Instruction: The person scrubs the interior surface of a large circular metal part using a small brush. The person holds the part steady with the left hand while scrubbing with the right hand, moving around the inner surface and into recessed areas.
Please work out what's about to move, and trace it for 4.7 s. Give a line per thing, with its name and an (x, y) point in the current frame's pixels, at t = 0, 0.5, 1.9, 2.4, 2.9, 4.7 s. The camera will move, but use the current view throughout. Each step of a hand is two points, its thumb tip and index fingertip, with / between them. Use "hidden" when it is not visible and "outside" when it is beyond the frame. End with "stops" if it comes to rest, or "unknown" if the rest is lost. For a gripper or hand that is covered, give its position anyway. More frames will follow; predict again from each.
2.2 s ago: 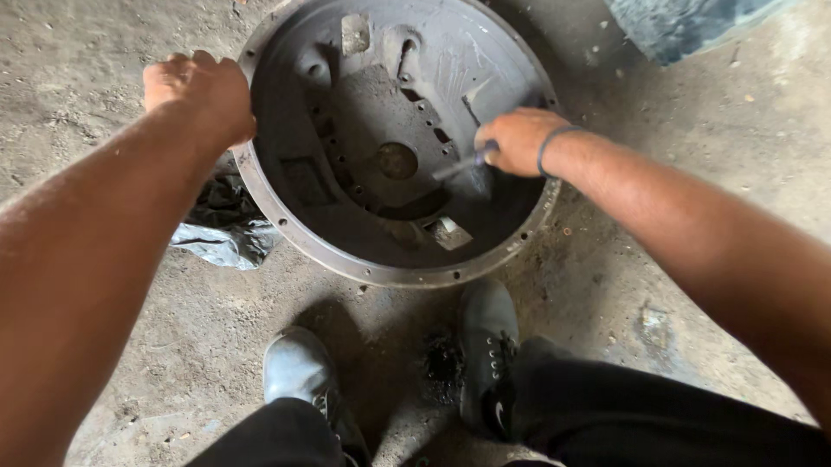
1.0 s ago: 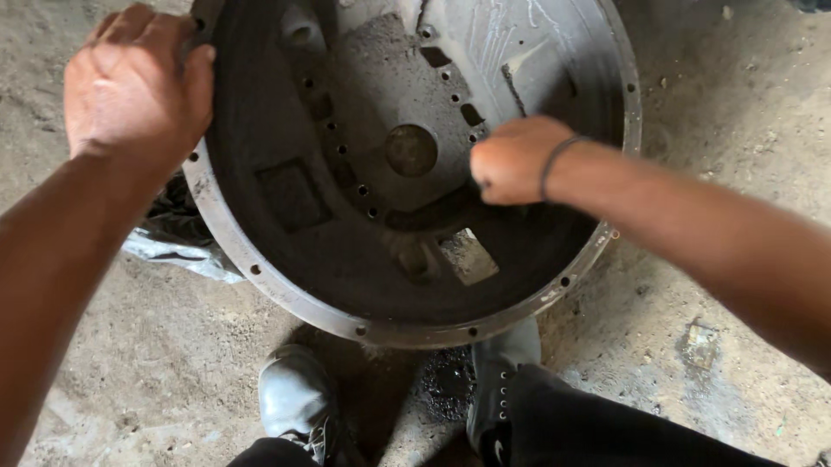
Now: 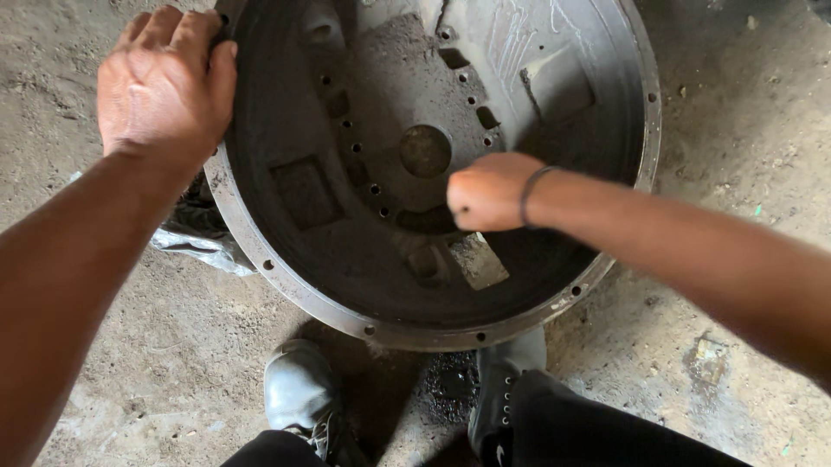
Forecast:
small purple-handled brush: hidden hidden (455, 214) (484, 251) (481, 314) (429, 281)
left hand: (214, 48)/(204, 33) (217, 50)/(199, 22) (222, 41)/(202, 55) (221, 54)/(198, 43) (178, 110)/(202, 27) (211, 64)/(212, 42)
right hand: (463, 215)/(473, 214) (437, 215)/(447, 214) (469, 210)/(485, 217) (513, 281)/(546, 288) (507, 327)/(528, 328) (436, 295)/(435, 285)

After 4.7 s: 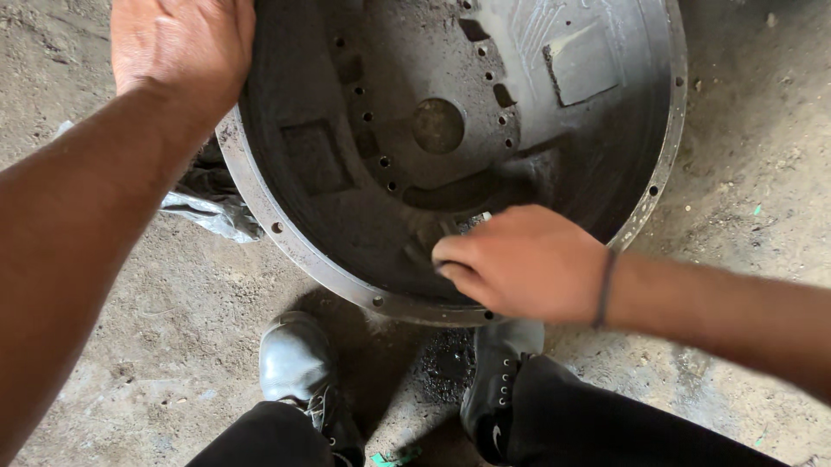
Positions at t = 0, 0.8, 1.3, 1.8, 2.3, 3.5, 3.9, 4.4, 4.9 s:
small purple-handled brush: (441, 261) (414, 245) (393, 285) (388, 237) (394, 243) (376, 173) (351, 138) (366, 178) (325, 146)
left hand: (215, 16)/outside (233, 3)/(217, 9) unknown
right hand: (449, 276)/(446, 266) (425, 284)/(419, 261) (417, 299)/(409, 277) (415, 274)/(406, 256) (408, 252)/(404, 240) (402, 161)/(417, 167) (381, 146)/(380, 134) (397, 175)/(409, 179) (336, 141)/(359, 155)

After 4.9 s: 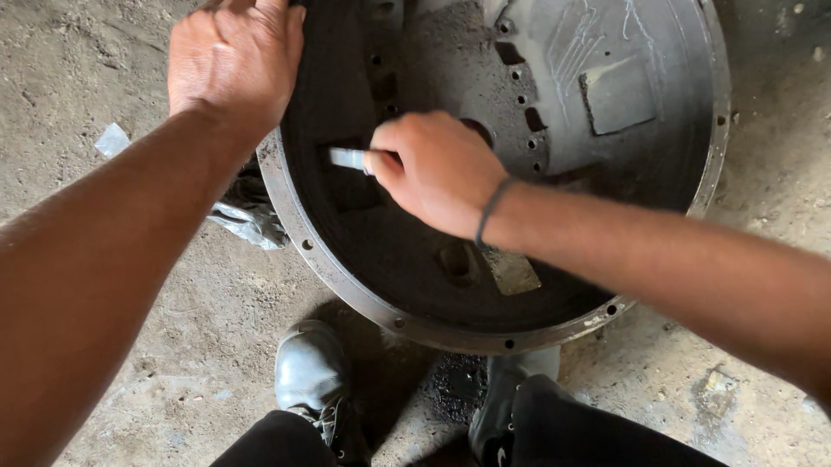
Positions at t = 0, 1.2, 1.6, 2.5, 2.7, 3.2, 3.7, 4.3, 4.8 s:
large round metal housing: (492, 123) (496, 131) (495, 133) (495, 138) (495, 138) (498, 138) (501, 138) (498, 138) (491, 139)
small purple-handled brush: (361, 161) (422, 204) (464, 130) (444, 92) (468, 77) (474, 83) (495, 71) (489, 30) (454, 44)
left hand: (289, 13)/outside (294, 20)/outside stops
right hand: (373, 157)/(393, 171) (444, 214)/(439, 194) (481, 143)/(477, 121) (440, 112)/(465, 113) (451, 92)/(472, 113) (451, 95)/(467, 117) (475, 88)/(492, 107) (494, 41)/(509, 56) (465, 40)/(460, 70)

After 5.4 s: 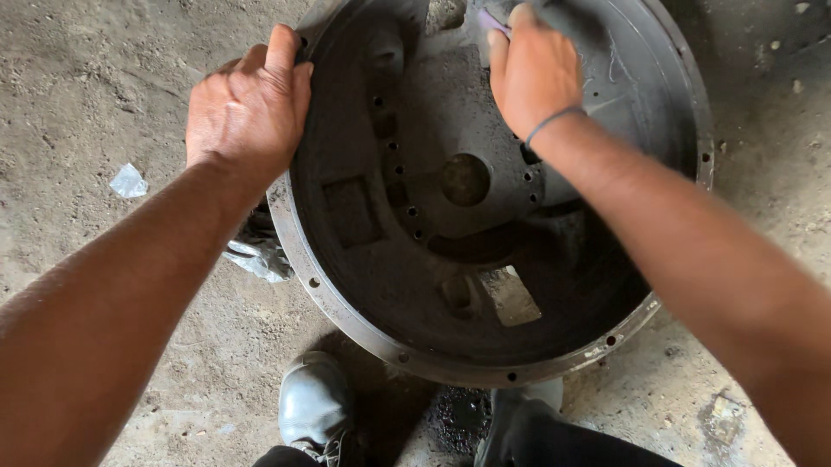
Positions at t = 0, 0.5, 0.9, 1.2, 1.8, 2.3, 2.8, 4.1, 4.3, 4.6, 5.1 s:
small purple-handled brush: (491, 23) (493, 38) (481, 10) (492, 33) (563, 13) (529, 15) (522, 9) (504, 17) (544, 17) (514, 22) (512, 26)
right hand: (498, 36)/(515, 41) (487, 63)/(506, 60) (481, 25)/(481, 57) (495, 32)/(516, 55) (573, 24)/(579, 50) (542, 24)/(550, 46) (534, 23)/(544, 45) (517, 22)/(531, 46) (550, 26)/(554, 49) (528, 33)/(528, 51) (527, 31)/(536, 50)

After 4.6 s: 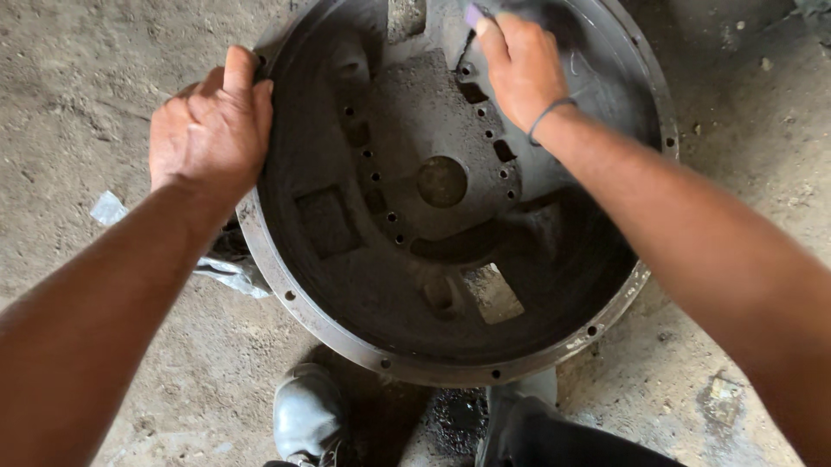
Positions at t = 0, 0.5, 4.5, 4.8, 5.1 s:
large round metal housing: (458, 170) (454, 169) (464, 152) stops
small purple-handled brush: (474, 17) (472, 20) hidden (370, 55) (383, 61)

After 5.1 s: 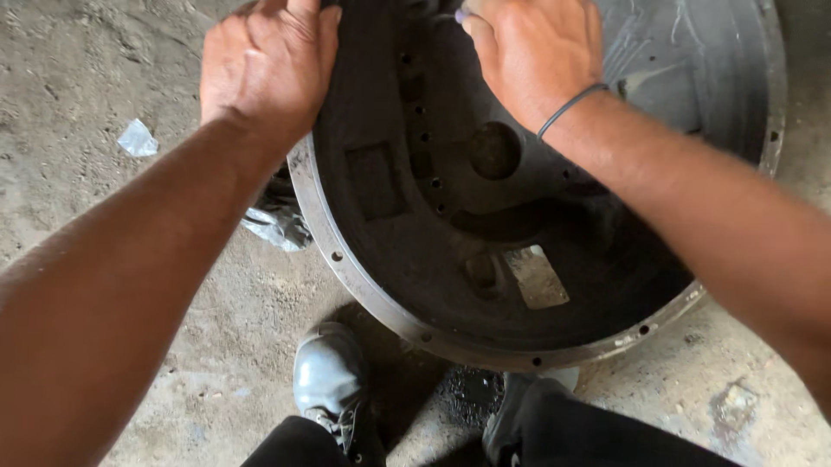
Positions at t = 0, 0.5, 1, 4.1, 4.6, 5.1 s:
small purple-handled brush: (460, 17) (430, 32) (426, 22) hidden hidden hidden
right hand: (459, 37)/(464, 34) (445, 34)/(444, 29) (432, 40)/(441, 39) unknown

